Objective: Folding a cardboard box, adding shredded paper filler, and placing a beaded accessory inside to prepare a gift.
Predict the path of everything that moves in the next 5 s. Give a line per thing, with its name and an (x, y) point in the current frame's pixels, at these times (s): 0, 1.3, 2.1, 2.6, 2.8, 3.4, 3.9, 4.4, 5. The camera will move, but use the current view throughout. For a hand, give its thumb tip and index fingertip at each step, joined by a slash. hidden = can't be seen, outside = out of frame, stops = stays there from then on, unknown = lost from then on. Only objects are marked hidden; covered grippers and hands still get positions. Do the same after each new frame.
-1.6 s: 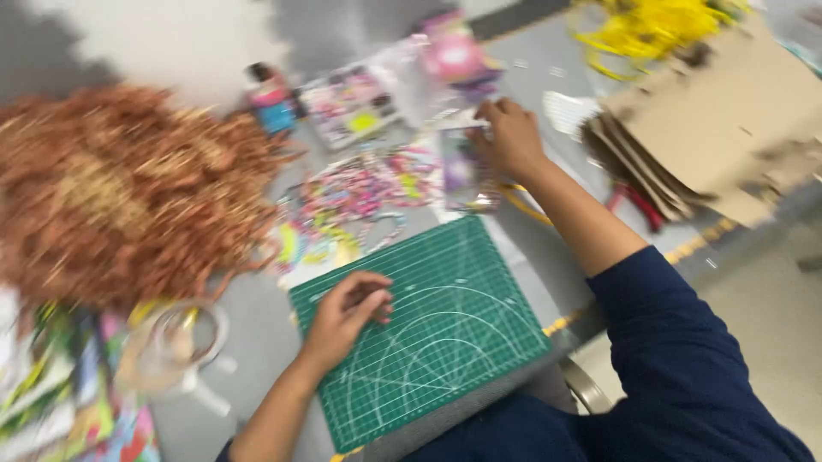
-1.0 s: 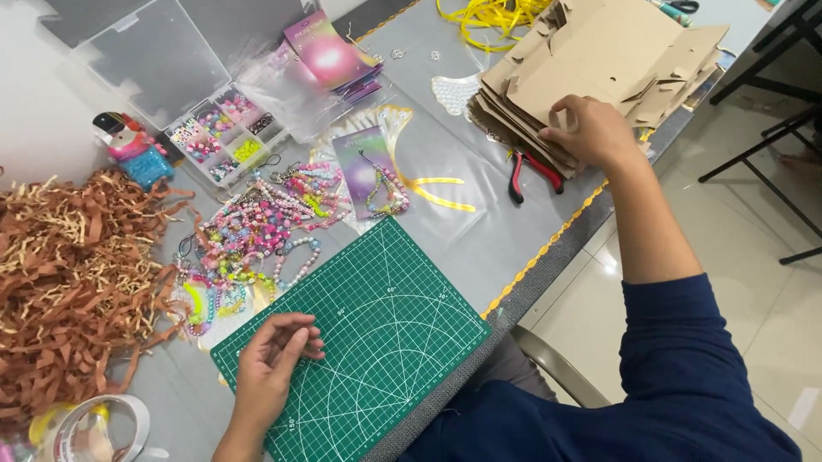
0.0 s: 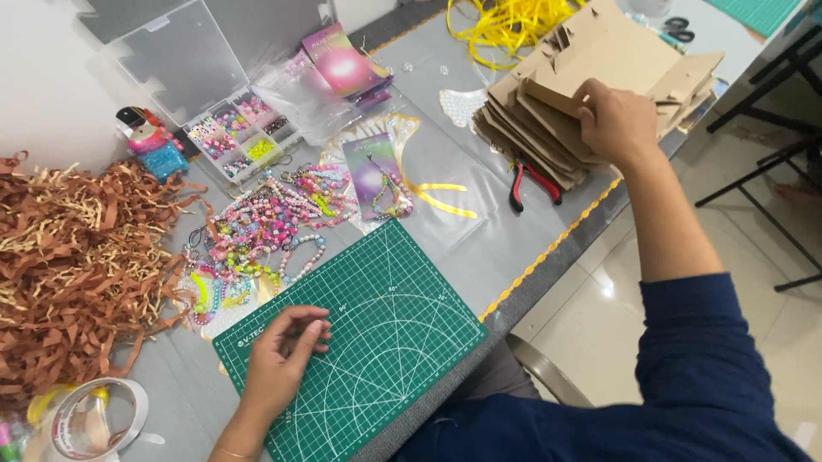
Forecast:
brown cardboard box blank: hidden hidden hidden (543, 176) (543, 175) (540, 162) (551, 160) (555, 162) (561, 130)
stack of flat cardboard blanks: (597, 87) (607, 82) (599, 83) (599, 79) (599, 76) (601, 79) (602, 76) (606, 74) (634, 42)
red and black pliers: (529, 181) (476, 165) (403, 132) stops
left hand: (319, 330)/(329, 316) (455, 170)/(463, 151) (527, 153)/(519, 151) (535, 159)/(530, 161) (520, 149)/(518, 144) (532, 139)/(524, 141) (548, 140)/(536, 138) (546, 147)/(537, 154) (518, 147)/(503, 146)
right hand: (584, 108)/(582, 104) (543, 175)/(553, 142) (553, 154)/(555, 147) (554, 151)/(553, 142) (554, 162)/(552, 131) (557, 172)/(552, 135) (576, 154)/(559, 124) (584, 130)/(577, 118) (652, 85)/(646, 74)

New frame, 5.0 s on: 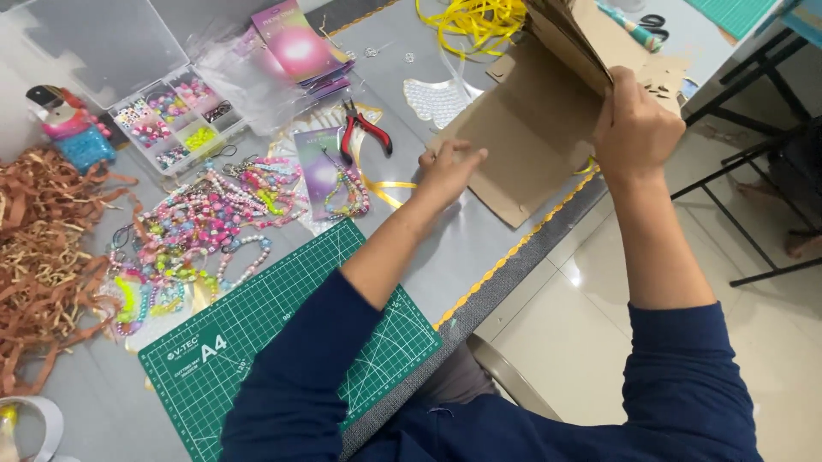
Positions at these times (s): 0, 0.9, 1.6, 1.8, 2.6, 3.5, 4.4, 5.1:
brown cardboard box blank: (527, 135) (352, 260) (278, 365) (277, 368) (247, 257) (214, 278) (193, 275) (176, 261)
stack of flat cardboard blanks: (604, 45) (584, 81) (503, 154) stops
left hand: (481, 152)/(468, 148) (231, 177)/(246, 163) (73, 359)/(41, 314) (85, 337)/(51, 299) (112, 405)/(151, 363) (195, 359)/(200, 339) (227, 357)/(237, 353) (254, 345)/(255, 351)
right hand: (620, 91)/(614, 79) (584, 136)/(573, 139) (381, 269)/(362, 247) (322, 274)/(297, 246) (266, 193)/(246, 152) (261, 407)/(253, 387) (277, 323)/(275, 322) (276, 330)/(263, 324)

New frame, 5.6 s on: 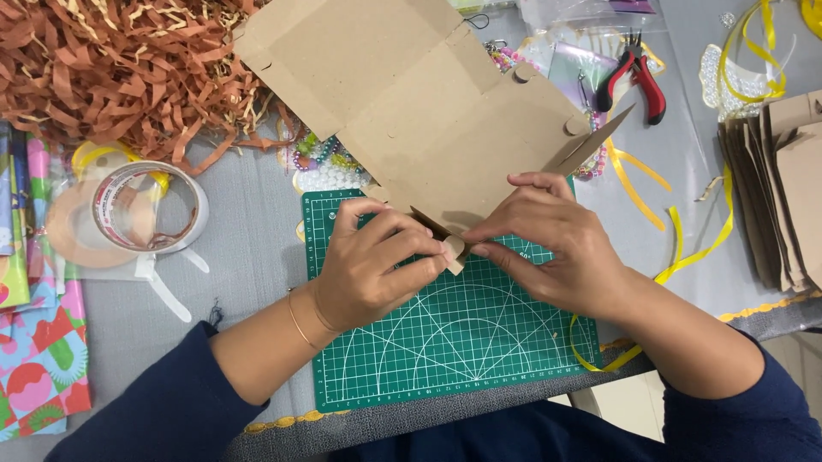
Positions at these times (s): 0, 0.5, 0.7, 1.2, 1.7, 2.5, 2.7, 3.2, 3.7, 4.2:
brown cardboard box blank: (417, 118) (424, 118) (426, 118) (432, 123) (450, 156) (374, 174) (376, 164) (381, 161) (417, 172) (418, 166)
left hand: (454, 251)/(444, 263) (453, 249)/(443, 251) (445, 248)/(455, 248) (441, 243)/(448, 256) (314, 242)/(360, 252) (418, 324)/(415, 334) (418, 318)/(429, 316) (373, 291)/(339, 315) (407, 311)/(428, 286) (418, 311)/(427, 282)
right hand: (473, 251)/(469, 242) (468, 257)/(457, 247) (470, 249)/(466, 242) (472, 283)/(472, 251) (588, 284)/(576, 271) (455, 284)/(442, 275) (463, 257)/(454, 255) (467, 258)/(452, 261) (440, 300)/(444, 298) (435, 297)/(447, 304)

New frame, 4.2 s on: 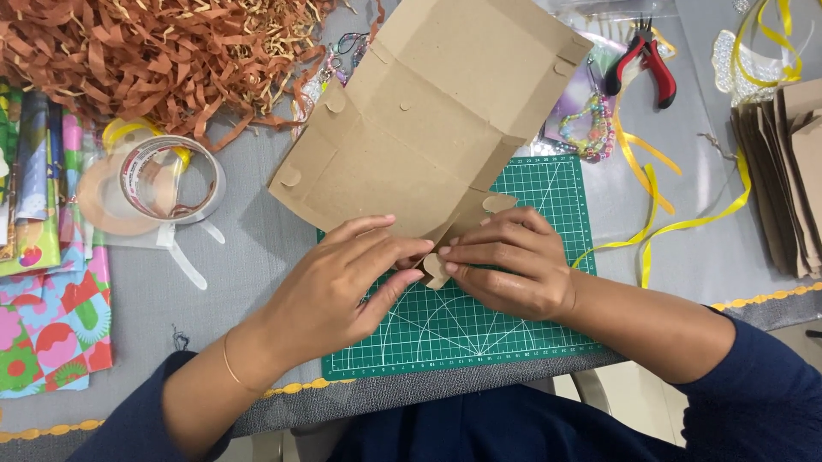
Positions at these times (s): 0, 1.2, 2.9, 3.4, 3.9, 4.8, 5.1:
brown cardboard box blank: (424, 135) (433, 121) (427, 108) (409, 120) (416, 146) (400, 168) (398, 167)
yellow ribbon: (768, 62) (768, 62) hidden (815, 17) stops
left hand: (421, 275)/(430, 247) (427, 264)/(427, 251) (418, 251)/(422, 244) (352, 232)/(361, 232) (388, 224)/(390, 218) (422, 258)/(422, 269) (410, 248)/(413, 266)
right hand: (438, 264)/(450, 271) (498, 240)/(491, 197) unknown

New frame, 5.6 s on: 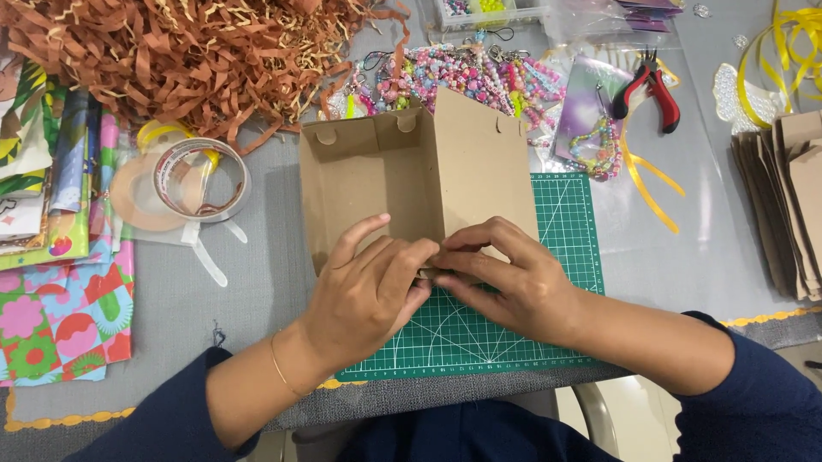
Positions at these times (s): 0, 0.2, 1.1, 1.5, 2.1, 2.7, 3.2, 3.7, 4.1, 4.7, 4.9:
brown cardboard box blank: (417, 182) (419, 183) (429, 175) (438, 172) (432, 170) (426, 184) (430, 181) (425, 174) (417, 178) (414, 188) (415, 189)
left hand: (425, 273)/(432, 245) (425, 271)/(438, 228) (309, 173)/(311, 130) (307, 173)/(363, 153) (332, 167)/(326, 171) (355, 207)/(375, 201) (399, 251)/(392, 252) (383, 232)/(363, 234) (413, 244)/(403, 242) (414, 254)/(403, 258) (417, 254)/(404, 261)
right hand: (439, 270)/(436, 261) (439, 265)/(435, 257) (540, 156)/(509, 160) unknown

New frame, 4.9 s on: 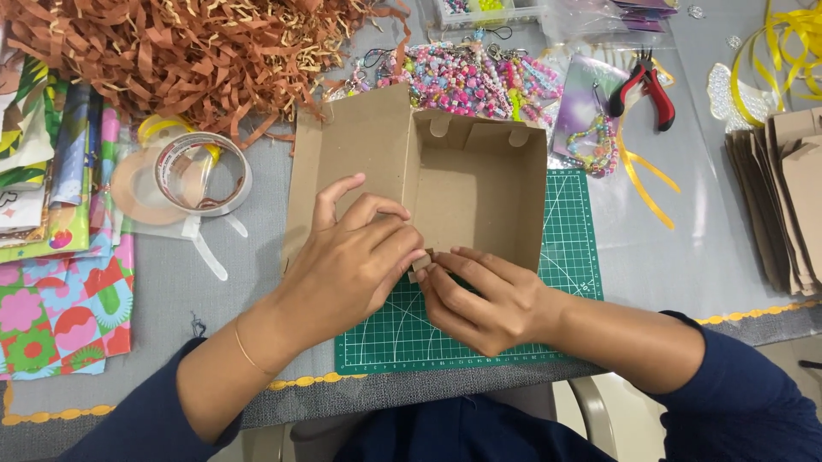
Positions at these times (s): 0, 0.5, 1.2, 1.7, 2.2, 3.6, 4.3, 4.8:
brown cardboard box blank: (417, 182) (419, 178) (452, 164) (456, 175) (455, 173) (460, 168) (463, 169) (468, 165)
left hand: (419, 247)/(406, 254) (405, 287)/(415, 231) (371, 250)/(367, 251) (370, 263)/(362, 259) (379, 248)/(373, 256) (367, 240)/(400, 258) (357, 235)/(405, 247) (393, 250)/(407, 241)
right hand: (423, 279)/(430, 284) (438, 268)/(437, 250) (444, 306)/(440, 230) (421, 261)/(427, 246) (412, 268)/(422, 264) (398, 274)/(420, 282) (406, 267)/(422, 271) (421, 256)/(422, 247)

